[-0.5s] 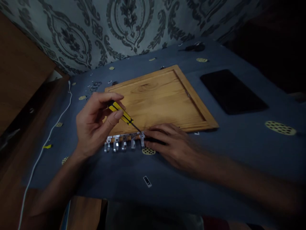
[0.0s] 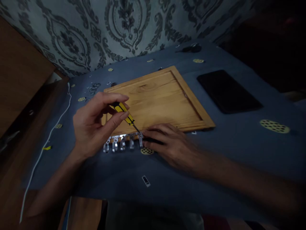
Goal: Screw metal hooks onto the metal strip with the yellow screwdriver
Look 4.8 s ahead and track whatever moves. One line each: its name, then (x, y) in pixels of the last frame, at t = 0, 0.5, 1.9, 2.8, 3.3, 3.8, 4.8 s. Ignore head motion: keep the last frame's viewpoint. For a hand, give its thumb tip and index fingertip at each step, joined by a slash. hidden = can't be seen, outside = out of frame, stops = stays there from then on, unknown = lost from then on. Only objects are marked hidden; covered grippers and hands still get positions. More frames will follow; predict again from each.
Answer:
left hand: (128, 113)/(130, 98) (131, 110)/(128, 94) (139, 114)/(137, 97) (131, 110)/(133, 97) (128, 112)/(134, 98) (134, 113)/(134, 102) (136, 116)/(135, 98)

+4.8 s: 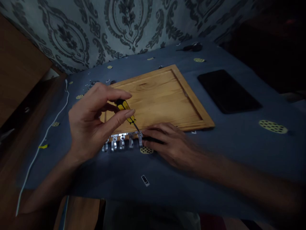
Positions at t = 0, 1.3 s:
yellow and black screwdriver: (130, 116) (123, 118)
left hand: (137, 114)/(136, 96) (129, 109)/(128, 103)

